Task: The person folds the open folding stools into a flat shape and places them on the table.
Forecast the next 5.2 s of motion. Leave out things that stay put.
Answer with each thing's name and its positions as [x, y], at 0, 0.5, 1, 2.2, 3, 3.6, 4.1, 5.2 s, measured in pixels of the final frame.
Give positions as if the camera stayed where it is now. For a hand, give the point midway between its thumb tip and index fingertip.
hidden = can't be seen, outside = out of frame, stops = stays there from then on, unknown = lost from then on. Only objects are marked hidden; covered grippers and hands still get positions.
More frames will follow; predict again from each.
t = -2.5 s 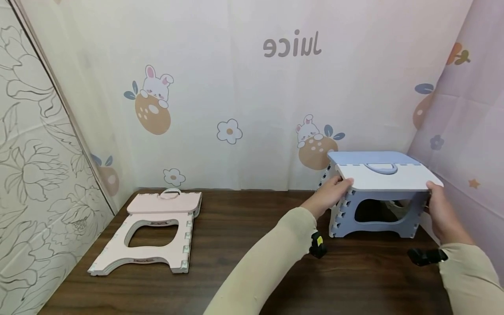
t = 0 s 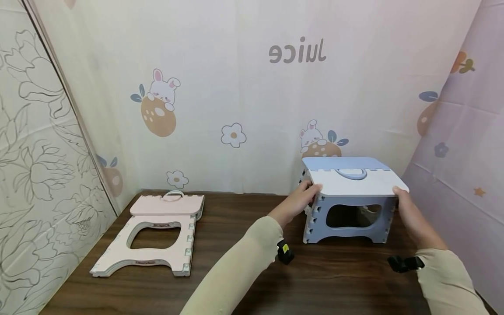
blue and white folding stool: [351, 198] [345, 197] [340, 197] [327, 198] [323, 197] [318, 198] [311, 197] [296, 198]
left hand: [329, 186] [322, 186] [316, 186] [304, 185] [299, 185] [295, 185] [286, 185] [270, 187]

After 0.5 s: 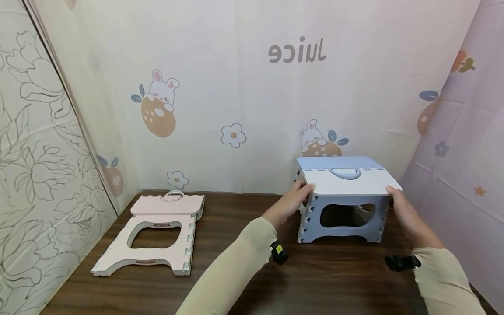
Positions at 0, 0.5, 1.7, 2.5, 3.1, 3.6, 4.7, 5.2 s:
blue and white folding stool: [345, 197] [339, 197] [327, 198] [323, 197] [318, 197] [311, 197] [296, 198] [289, 197]
left hand: [322, 185] [316, 185] [304, 184] [299, 185] [295, 185] [286, 185] [269, 186] [261, 186]
right hand: [396, 186] [388, 184] [378, 183] [374, 183] [368, 184] [360, 181] unknown

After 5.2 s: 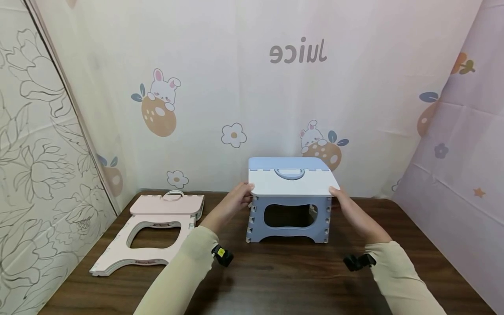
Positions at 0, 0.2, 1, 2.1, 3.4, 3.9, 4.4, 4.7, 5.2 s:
blue and white folding stool: [290, 198] [288, 198] [280, 198] [266, 198] stops
left hand: [262, 186] [260, 186] [251, 186] [236, 184] [234, 184] [230, 186] [230, 197] [235, 205] [239, 214]
right hand: [337, 184] [337, 183] [326, 184] [313, 185] [311, 186] [311, 198] [310, 208] [308, 212] [305, 218]

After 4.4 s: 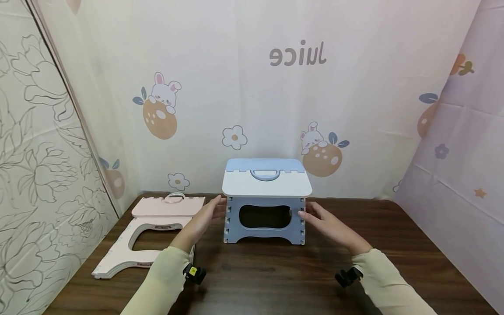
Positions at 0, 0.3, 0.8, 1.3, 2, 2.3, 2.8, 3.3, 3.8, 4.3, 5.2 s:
left hand: [232, 198] [236, 207] [240, 215] [241, 219] [243, 221] [243, 220] stops
right hand: [310, 209] [309, 213] [306, 219] [303, 217] [300, 216] [300, 220] [300, 220] [300, 220] stops

